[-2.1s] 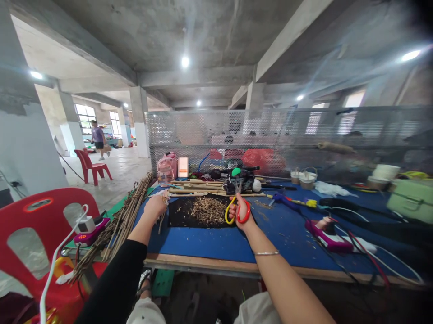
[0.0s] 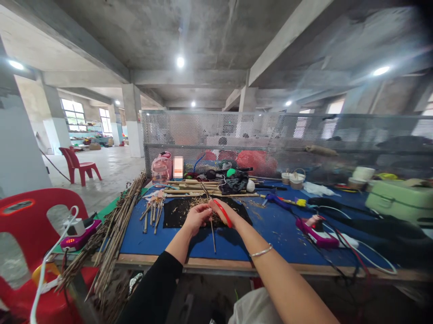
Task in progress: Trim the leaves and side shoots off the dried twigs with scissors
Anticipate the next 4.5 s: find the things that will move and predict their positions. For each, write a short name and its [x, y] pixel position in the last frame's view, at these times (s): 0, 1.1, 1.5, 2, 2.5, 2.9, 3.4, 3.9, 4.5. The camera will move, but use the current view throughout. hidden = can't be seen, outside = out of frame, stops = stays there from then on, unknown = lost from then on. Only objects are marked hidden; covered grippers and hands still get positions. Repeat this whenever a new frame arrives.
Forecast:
short dried twig: [212, 222] [211, 224] [208, 222] [208, 222] [206, 220] [205, 216] stops

